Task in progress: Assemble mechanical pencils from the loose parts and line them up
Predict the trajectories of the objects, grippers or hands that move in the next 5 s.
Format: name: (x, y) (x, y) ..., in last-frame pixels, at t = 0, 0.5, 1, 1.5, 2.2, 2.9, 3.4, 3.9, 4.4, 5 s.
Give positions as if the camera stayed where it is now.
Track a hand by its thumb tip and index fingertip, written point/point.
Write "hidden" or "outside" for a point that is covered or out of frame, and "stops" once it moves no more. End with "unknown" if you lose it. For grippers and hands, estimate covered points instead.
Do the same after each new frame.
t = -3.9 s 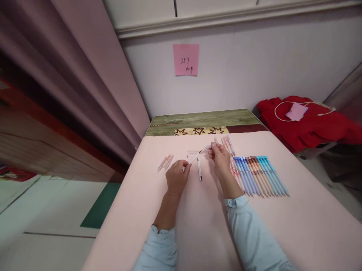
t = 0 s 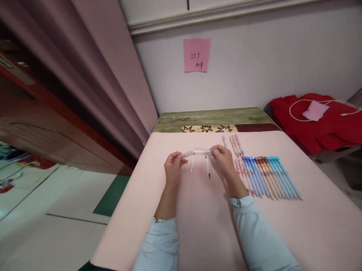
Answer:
translucent grey front barrel: (209, 151) (203, 154) (199, 154) (195, 156) (195, 157) (194, 158) (193, 160) (192, 159) (231, 146) (231, 149)
thin white refill: (203, 151) (195, 155) hidden hidden hidden hidden hidden hidden hidden hidden
pale patterned rear barrel: (186, 154) (180, 155) (179, 155) (180, 155) (179, 154) (179, 154) (180, 155) (180, 153) (229, 138) (228, 140)
left hand: (181, 156)/(181, 154) (177, 153)/(176, 152) (183, 153)/(183, 153) (184, 153)/(185, 155) (183, 153)/(184, 154) (184, 153)/(185, 155) (184, 154)/(185, 155) (185, 153)/(185, 154) (183, 155)/(182, 155) (167, 161)/(168, 161)
right hand: (213, 152)/(210, 152) (207, 153)/(205, 152) (197, 157)/(200, 153) (196, 157)/(198, 158) (198, 153)/(197, 162) (194, 159)/(196, 161) (194, 160)/(196, 166) (195, 162)/(195, 162) (232, 148)/(233, 147) (205, 165)/(211, 167)

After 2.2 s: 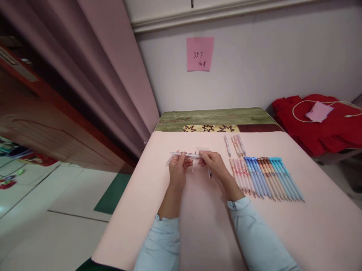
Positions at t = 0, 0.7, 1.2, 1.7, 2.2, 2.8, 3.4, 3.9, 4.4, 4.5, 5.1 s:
translucent grey front barrel: (197, 157) (196, 157) (195, 159) (194, 159) (233, 146) (233, 149) stops
pale patterned rear barrel: (181, 154) (181, 154) (182, 155) (182, 152) (231, 138) stops
thin white refill: (209, 166) (209, 166) (209, 166) (209, 166) (209, 166) (209, 166) (209, 166) (208, 166) (208, 166) (207, 166) (208, 156)
pink patterned rear barrel: (176, 154) (176, 154) (176, 154) (176, 154) (176, 154) (176, 154) (176, 154) (176, 154) (177, 156) (179, 156) (182, 158)
left hand: (185, 152)/(186, 153) (186, 152)/(186, 154) (186, 153)/(186, 155) (187, 152)/(187, 153) (185, 154)/(183, 154) (169, 160)/(170, 160) (173, 161)/(172, 159) (174, 161)/(173, 159) (174, 162)/(175, 161) (175, 162)/(176, 161) (178, 164)/(180, 161)
right hand: (200, 153)/(199, 161) (195, 158)/(198, 160) (195, 159)/(198, 165) (197, 162)/(197, 162) (234, 148)/(235, 147) (206, 165)/(212, 167) (211, 155)/(212, 160) (210, 164)/(211, 165) (210, 165)/(211, 167) (211, 163)/(211, 167) (207, 153)/(208, 155)

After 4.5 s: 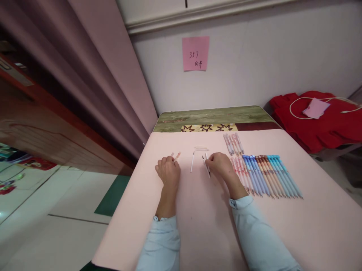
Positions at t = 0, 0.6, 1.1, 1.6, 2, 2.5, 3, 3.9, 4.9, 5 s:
thin white refill: (206, 166) (206, 156) (193, 154) (184, 157) (184, 157) (178, 155) (179, 155) (179, 155) (188, 154) (192, 152)
translucent grey front barrel: (202, 150) (202, 150) (201, 150) (200, 150) (201, 156) (199, 155) (197, 157) (198, 156) stops
left hand: (173, 162)/(175, 162) (176, 165)/(178, 162) (190, 156)/(189, 155) (180, 155)/(178, 159) (179, 155)/(176, 159) (173, 155)/(171, 159) (176, 154)/(174, 158) (174, 153)/(172, 158) (186, 155)/(182, 155) (186, 156)/(181, 152)
right hand: (209, 162)/(210, 167) (205, 153)/(207, 155) (196, 158)/(196, 159) (205, 153)/(203, 147) (205, 156)/(203, 153) (199, 156)/(198, 154) stops

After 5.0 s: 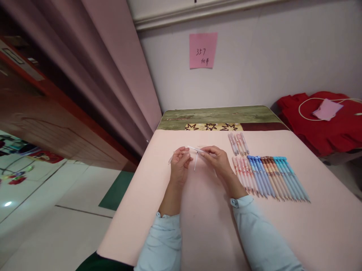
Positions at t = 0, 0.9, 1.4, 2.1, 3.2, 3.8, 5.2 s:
translucent grey front barrel: (205, 154) (207, 152) (211, 150) (203, 154) (197, 155) (196, 156) (224, 145)
pink patterned rear barrel: (183, 153) (184, 150) (184, 153) (184, 152) (184, 153) (184, 154) (218, 137)
left hand: (190, 154)/(184, 150) (183, 151)/(184, 150) (182, 153)/(180, 153) (183, 151)/(184, 150) (185, 151)/(185, 153) (185, 151)/(185, 154) (181, 151)/(180, 150)
right hand: (202, 154)/(201, 151) (204, 153)/(204, 152) (208, 151)/(207, 150) (201, 156)/(202, 153) (199, 154)/(199, 156) (198, 155)/(199, 159) (227, 148)/(226, 148)

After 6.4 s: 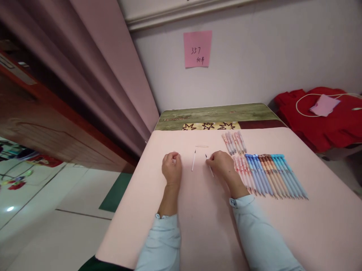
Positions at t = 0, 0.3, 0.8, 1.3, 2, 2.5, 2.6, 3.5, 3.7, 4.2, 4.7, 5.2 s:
thin white refill: (209, 166) (208, 164) (202, 156) (194, 157) (180, 151) (178, 152) (178, 153) (176, 155) (175, 155) (183, 156) (196, 145) (200, 145)
translucent peach front barrel: (202, 146) (202, 146) (202, 146) (202, 146) (202, 147) (200, 152) (201, 153) (195, 157) (195, 157) (195, 158) (202, 152) (206, 150)
pale patterned rear barrel: hidden (170, 158) (170, 158) (170, 158) hidden hidden hidden hidden hidden hidden (169, 156) (176, 151)
left hand: (178, 156)/(179, 156) (186, 157)/(188, 157) (204, 163)/(206, 154) (192, 155)/(190, 155) (179, 152)/(177, 150) (174, 149)/(175, 151) (174, 150)/(174, 152) (171, 151)/(172, 154) (171, 152)/(171, 155) (176, 151)/(177, 155) (171, 155)/(165, 152) (174, 155)/(176, 156)
right hand: (211, 162)/(211, 164) (208, 161)/(210, 163) (205, 152)/(206, 157) (197, 152)/(199, 157) (203, 152)/(205, 144) (205, 153)/(203, 154) (205, 154)/(203, 154) (198, 158)/(196, 158) (199, 158)/(197, 158) (194, 160)/(193, 158) (200, 151)/(200, 150) (204, 150)/(203, 147)

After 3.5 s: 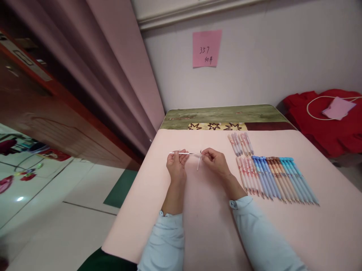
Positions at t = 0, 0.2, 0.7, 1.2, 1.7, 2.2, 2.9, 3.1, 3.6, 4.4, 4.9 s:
thin white refill: (182, 154) (181, 153) (189, 154) (202, 144) (206, 145) (205, 147) (202, 151) (196, 151) hidden hidden hidden
translucent peach front barrel: (200, 156) (200, 156) (200, 157) (208, 151) (212, 149) (212, 149) (209, 152) (205, 152) (203, 152) (201, 151) (199, 153)
pale patterned rear barrel: hidden hidden hidden (175, 154) (181, 150) (189, 150) (187, 152) (185, 152) stops
left hand: (177, 149)/(177, 152) (176, 150)/(177, 153) (182, 149)/(182, 153) (176, 153)/(171, 150) (180, 154)/(181, 154) (184, 151)/(186, 151) (183, 151)/(181, 151) (180, 150)/(179, 151) (187, 148)/(184, 148) (190, 149)/(188, 150) (189, 149)/(188, 149)
right hand: (204, 157)/(202, 157) (205, 158)/(203, 157) (200, 159)/(198, 157) (206, 150)/(206, 149) (210, 149)/(209, 147) (213, 150)/(210, 150) (210, 153)/(207, 153) (208, 153)/(204, 154) (200, 154)/(200, 151) (200, 153)/(200, 151) (198, 153)/(198, 155)

